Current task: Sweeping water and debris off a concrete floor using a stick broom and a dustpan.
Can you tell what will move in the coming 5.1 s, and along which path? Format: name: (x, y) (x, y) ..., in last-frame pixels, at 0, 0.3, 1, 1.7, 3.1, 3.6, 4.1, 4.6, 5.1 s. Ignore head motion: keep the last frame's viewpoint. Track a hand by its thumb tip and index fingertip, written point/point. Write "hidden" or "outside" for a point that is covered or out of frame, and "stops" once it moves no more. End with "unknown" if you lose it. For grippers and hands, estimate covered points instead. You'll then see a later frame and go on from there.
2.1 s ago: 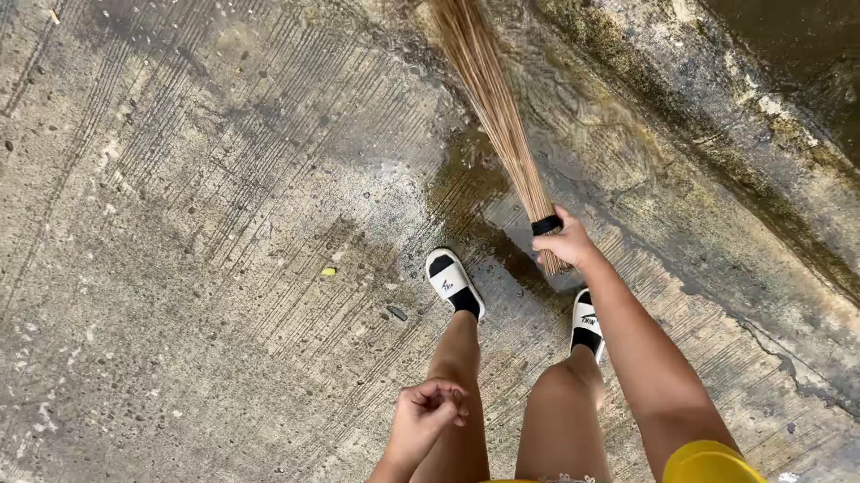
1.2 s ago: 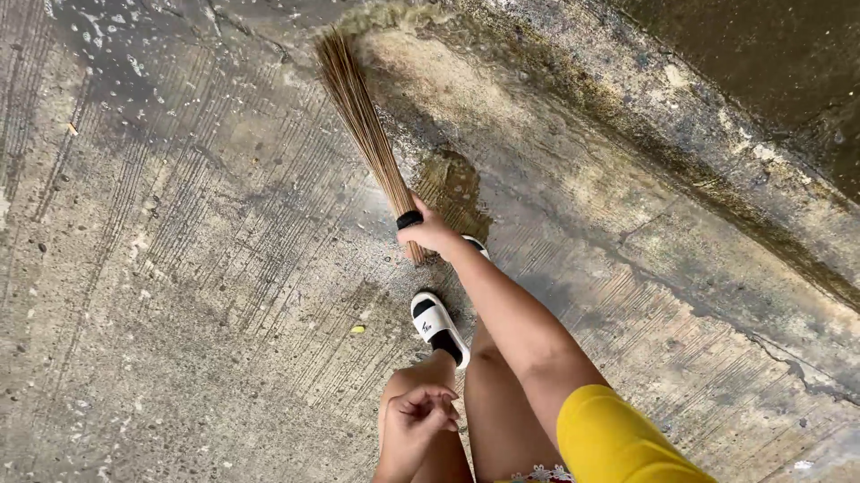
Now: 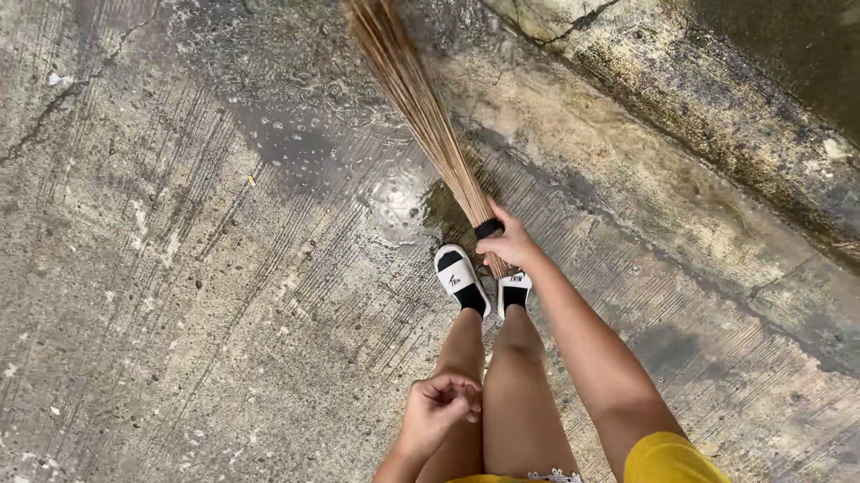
brown stick broom: (438, 141) (659, 235) (400, 58) (342, 116) (238, 149) (356, 203) (352, 164) (579, 188) (308, 16)
left hand: (471, 396)/(479, 393) (479, 368)/(489, 363) (445, 324)/(447, 318) (212, 306)/(214, 299) (180, 356)/(188, 353) (67, 296)/(72, 292) (96, 258)/(99, 254) (252, 253)/(258, 256) (261, 247)/(267, 246)
right hand: (480, 251)/(487, 196) (612, 299)/(650, 284) (429, 156)/(448, 124) (296, 180)/(331, 171) (240, 261)/(283, 226) (314, 224)/(323, 224) (295, 262)/(356, 230) (532, 204)/(531, 212) (337, 132)/(358, 95)

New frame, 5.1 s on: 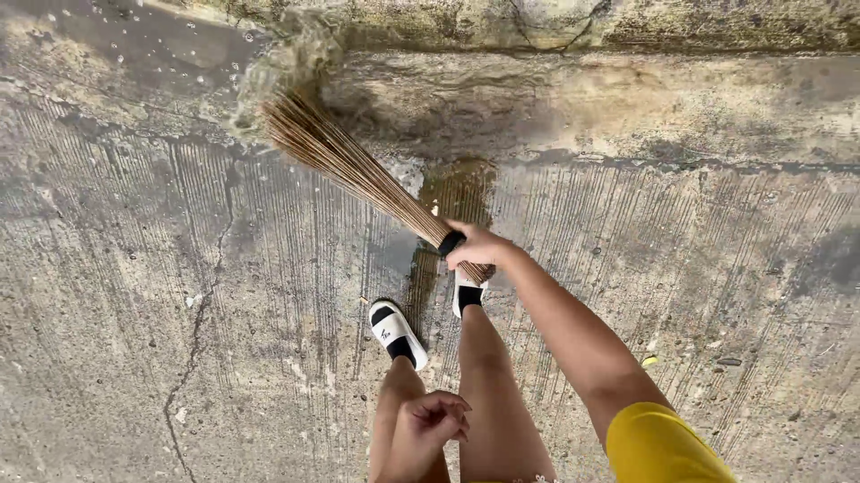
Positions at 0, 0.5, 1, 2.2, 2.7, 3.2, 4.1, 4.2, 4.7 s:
brown stick broom: (376, 188) (646, 236) (269, 242) (189, 193) (471, 224) (107, 160) (45, 133) outside (170, 155)
left hand: (462, 414)/(467, 411) (418, 421)/(422, 420) (316, 425)/(318, 420) (222, 387)/(232, 359) (136, 382)/(140, 358) (127, 334)/(134, 309) outside outside outside
right hand: (453, 271)/(444, 219) (602, 269)/(616, 276) (319, 325)/(328, 278) (271, 274)/(276, 220) (456, 240)/(466, 242) (152, 235)/(172, 201) (55, 208)/(58, 211) outside/(13, 191) (158, 259)/(204, 226)

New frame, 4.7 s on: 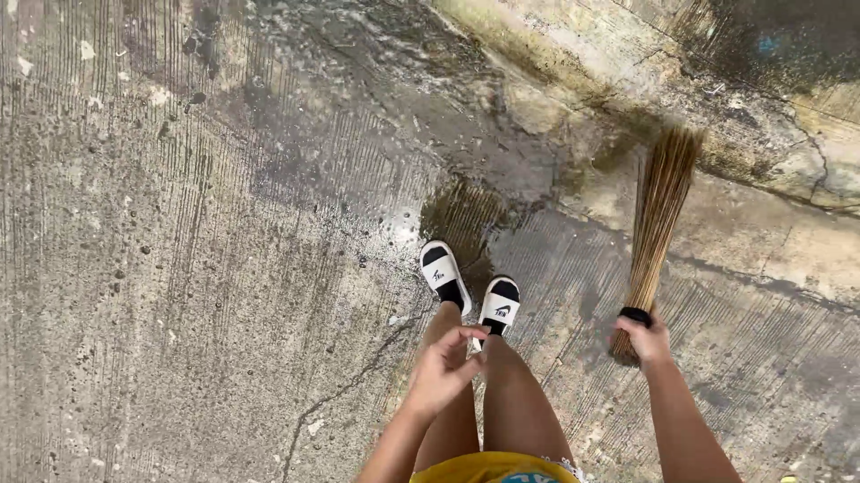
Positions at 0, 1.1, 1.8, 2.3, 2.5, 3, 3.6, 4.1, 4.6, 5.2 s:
brown stick broom: (653, 241) (528, 175) (342, 56) (626, 237) (747, 300) (735, 261) (579, 191) (684, 319) (499, 157) (344, 18)
left hand: (483, 356)/(485, 339) (358, 277)/(359, 255) (301, 240)/(304, 224) (468, 267)/(479, 246) (579, 301)/(594, 287) (612, 321)/(626, 308) (477, 301)/(500, 280) (485, 320)/(497, 308) (308, 228)/(314, 210) (170, 139)/(172, 118)
right hand: (613, 323)/(639, 301) (499, 262)/(526, 235) (359, 137)/(365, 134) (580, 294)/(594, 284) (688, 332)/(692, 327) (674, 276)/(673, 279) (556, 291)/(579, 251) (638, 331)/(637, 336) (457, 179)/(463, 185) (333, 120)/(376, 89)

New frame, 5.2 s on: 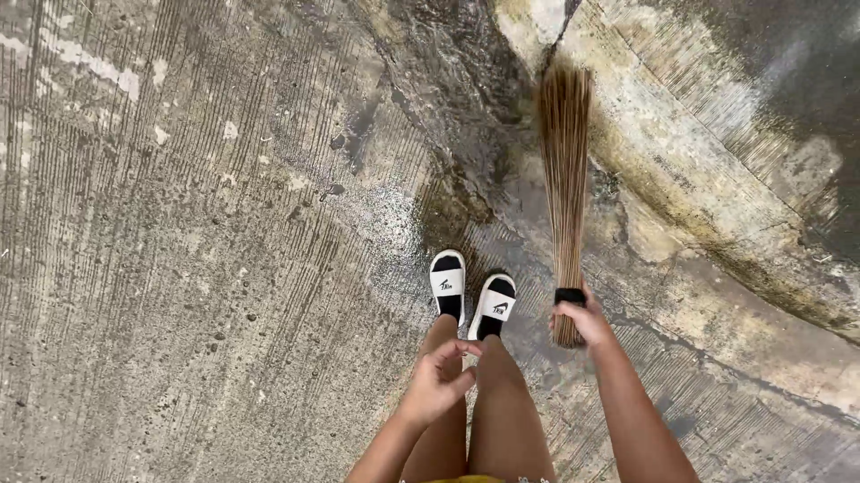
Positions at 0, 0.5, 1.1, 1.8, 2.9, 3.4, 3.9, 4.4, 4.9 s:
brown stick broom: (566, 208) (628, 289) (428, 58) (386, 72) (388, 37) (530, 233) outside outside outside
left hand: (473, 370)/(480, 354) (455, 333)/(465, 316) (312, 236)/(326, 214) (297, 220)/(310, 203) (292, 222)/(310, 201) (430, 336)/(448, 321) outside outside outside
right hand: (554, 309)/(582, 272) (594, 304)/(601, 315) (416, 173)/(454, 141) (342, 131)/(359, 124) (360, 105)/(372, 110) (480, 302)/(493, 284) outside outside outside

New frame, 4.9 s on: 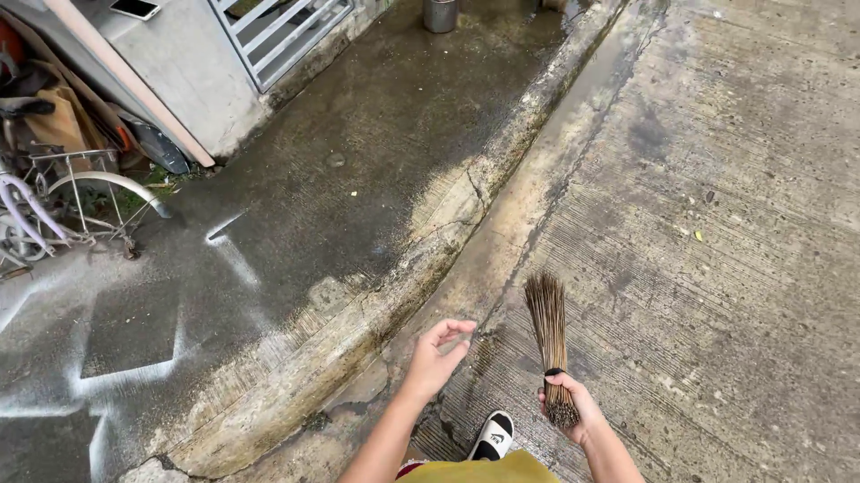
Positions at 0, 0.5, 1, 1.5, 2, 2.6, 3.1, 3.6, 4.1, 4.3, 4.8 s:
brown stick broom: (552, 349) (616, 235) (679, 140) (759, 40) outside outside outside outside outside (650, 4) (657, 3)
left hand: (466, 344)/(470, 334) (556, 221)/(559, 213) (634, 92)/(642, 84) (719, 13)/(724, 7) outside outside outside outside outside outside outside
right hand: (548, 380)/(546, 377) (613, 271)/(613, 268) (674, 164)/(669, 170) (758, 64)/(757, 67) outside outside outside outside outside (681, 18)/(679, 9) outside

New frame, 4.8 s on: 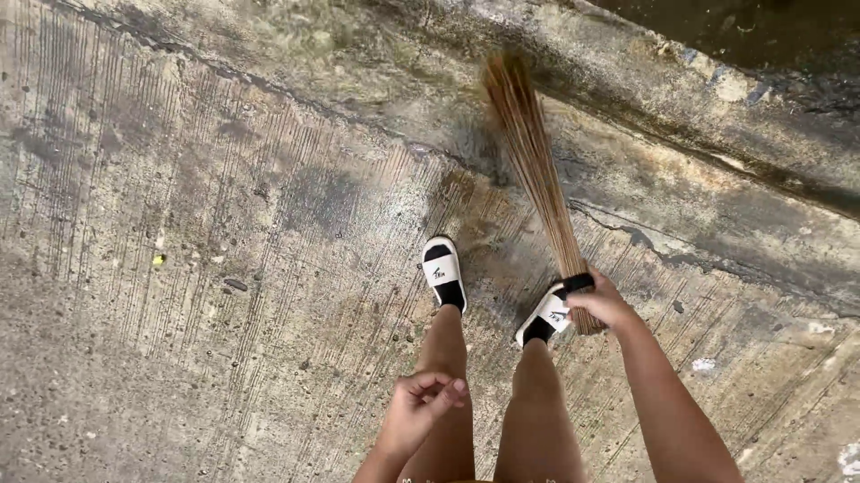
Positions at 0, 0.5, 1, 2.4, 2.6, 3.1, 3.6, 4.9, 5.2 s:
brown stick broom: (546, 195) (562, 206) (544, 175) (412, 155) (320, 86) outside (250, 96) outside outside
left hand: (462, 389)/(463, 396) (452, 384)/(459, 379) (450, 373)/(454, 370) (74, 232)/(76, 230) (59, 235)/(66, 232) outside outside outside outside
right hand: (564, 306)/(584, 258) (515, 250)/(541, 232) (554, 287)/(581, 240) (382, 184)/(402, 197) (291, 124)/(291, 127) (25, 97)/(50, 50) (230, 128)/(240, 132) outside/(2, 37) outside

